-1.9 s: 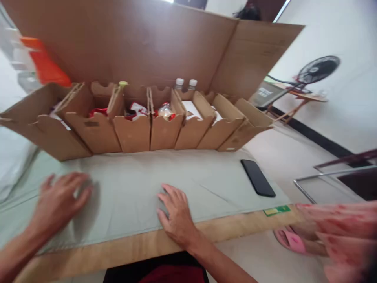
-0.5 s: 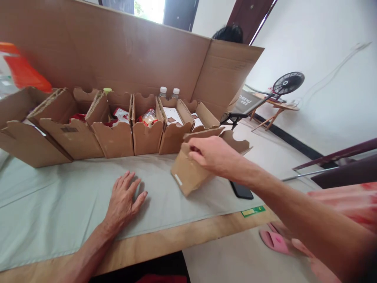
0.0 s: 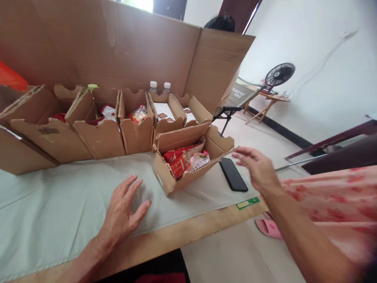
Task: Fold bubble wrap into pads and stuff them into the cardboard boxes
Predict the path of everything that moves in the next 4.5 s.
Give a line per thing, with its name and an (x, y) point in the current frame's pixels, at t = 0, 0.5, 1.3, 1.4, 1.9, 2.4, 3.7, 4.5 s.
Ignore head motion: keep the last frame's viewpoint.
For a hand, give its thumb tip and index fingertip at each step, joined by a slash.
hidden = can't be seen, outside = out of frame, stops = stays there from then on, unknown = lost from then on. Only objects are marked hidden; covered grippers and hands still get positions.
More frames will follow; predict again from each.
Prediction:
cardboard box with red and pink snack packets: (191, 157) (210, 151) (214, 146) (214, 145) (216, 142) (207, 144) stops
bubble wrap sheet: hidden hidden hidden hidden hidden hidden outside (86, 201)
right hand: (235, 153)/(235, 149) (221, 167)/(222, 157) (228, 177)/(235, 169) (226, 172)/(233, 164) (225, 160)/(229, 154) (169, 177)/(162, 167) (84, 255)/(66, 258) (98, 198)/(109, 183)

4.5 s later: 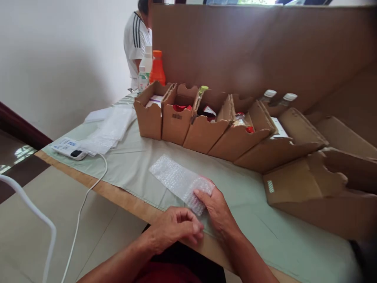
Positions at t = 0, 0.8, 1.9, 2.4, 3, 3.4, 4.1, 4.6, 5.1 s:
bubble wrap sheet: (180, 181) (216, 199) (209, 195) (209, 196) (216, 208) (213, 214) (214, 199) (216, 204) (215, 214)
left hand: (201, 224)/(198, 226) (196, 193)/(195, 188) (201, 197)/(209, 196) (182, 186)/(179, 181) (208, 171)/(213, 160) (178, 232)/(204, 227) (200, 207)/(204, 197) (201, 208)/(204, 203) (199, 221)/(195, 212)
right hand: (195, 186)/(195, 176) (250, 207)/(248, 191) (228, 214)/(222, 199) (236, 197)/(234, 193) (233, 241)/(231, 209) (231, 238)/(220, 231) (225, 232)/(217, 220) (231, 223)/(225, 213) (227, 225)/(219, 216)

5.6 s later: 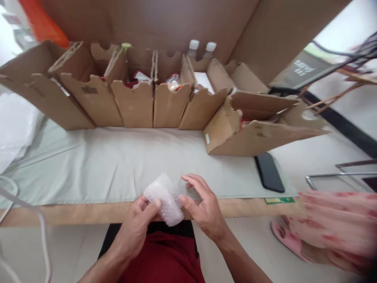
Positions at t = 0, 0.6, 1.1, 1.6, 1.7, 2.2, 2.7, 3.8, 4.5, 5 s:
cardboard box with red and pink snack packets: (259, 126) (259, 126) (276, 132) (273, 131) (275, 131) (280, 121) (270, 130) (184, 12) (283, 156) (297, 183)
bubble wrap sheet: (165, 200) (225, 198) (338, 113) (243, 134) (249, 129) (247, 135) hidden hidden (228, 182) (248, 202)
left hand: (162, 196)/(167, 191) (204, 187)/(211, 158) (242, 147)/(257, 147) (238, 149)/(256, 147) (238, 150)/(255, 147) (241, 146)/(253, 135) (241, 142)/(236, 113) (122, 100)/(83, 30) (226, 221)/(207, 180) (210, 206)/(201, 178)
right hand: (177, 195)/(176, 181) (242, 197)/(236, 192) (365, 108)/(366, 109) (254, 130)/(249, 130) (251, 126)/(247, 126) (266, 127)/(257, 126) (291, 137)/(280, 131) (283, 82)/(251, 84) unknown

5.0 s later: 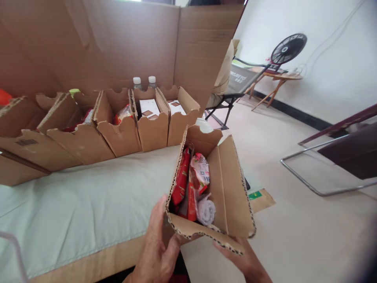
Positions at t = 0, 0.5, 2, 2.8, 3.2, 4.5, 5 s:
cardboard box with red and pink snack packets: (206, 189) (230, 147) (190, 108) stops
cardboard box with white carton: (180, 114) (180, 114) (183, 116) (213, 197) (178, 166) (187, 140) (186, 142)
bubble wrap sheet: (206, 211) (225, 162) hidden hidden hidden hidden hidden
left hand: (172, 228)/(161, 198) (201, 192)/(192, 160) (197, 206)/(200, 191) (147, 195)/(144, 166) (132, 184)/(127, 168) (131, 175)/(127, 159) (35, 239)/(35, 219)

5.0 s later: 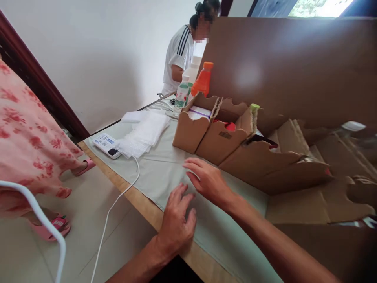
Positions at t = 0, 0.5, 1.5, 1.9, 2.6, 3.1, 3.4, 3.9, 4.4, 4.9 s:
cardboard box with white carton: (324, 236) (324, 236) (324, 236) (309, 235) outside stops
bubble wrap sheet: (147, 132) (145, 131) (240, 243) (240, 243) (228, 238) (233, 235) (235, 253) (244, 262) (248, 244) (232, 236)
left hand: (190, 211)/(197, 198) (186, 209)/(194, 198) (227, 215)/(210, 190) (343, 280)/(314, 224) (226, 200)/(222, 187) (215, 211)/(209, 196) (208, 217)/(209, 205) (200, 221)/(210, 204) (212, 202)/(214, 189) (228, 226)/(232, 211)
right hand: (189, 171)/(181, 167) (159, 134)/(152, 134) outside outside outside (289, 276)/(268, 262) outside/(279, 279) outside/(286, 282) (326, 270)/(312, 240) (239, 228)/(238, 208)

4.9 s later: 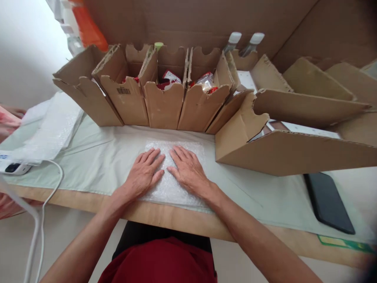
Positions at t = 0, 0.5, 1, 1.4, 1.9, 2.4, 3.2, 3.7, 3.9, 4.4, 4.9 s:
bubble wrap sheet: (172, 175) (175, 175) (177, 181) (180, 176) (176, 173) (178, 179) (169, 182) (169, 182) (168, 179) (167, 184) (168, 180)
left hand: (161, 170)/(165, 157) (161, 174)/(164, 160) (146, 191)/(150, 189) (151, 175)/(151, 168) (149, 170)/(144, 165) (148, 182)/(138, 160) (139, 217)/(134, 188) (155, 193)/(152, 172) (156, 191)/(153, 172) (154, 199)/(161, 189) (155, 178)/(155, 173)
right hand: (170, 166)/(169, 152) (220, 214)/(203, 198) (213, 200)/(206, 191) (206, 181)/(208, 167) (201, 172)/(203, 159) (204, 172)/(203, 162) (173, 212)/(164, 207) (188, 210)/(183, 198) (176, 209)/(168, 201) (175, 207)/(170, 187) (179, 180)/(181, 169)

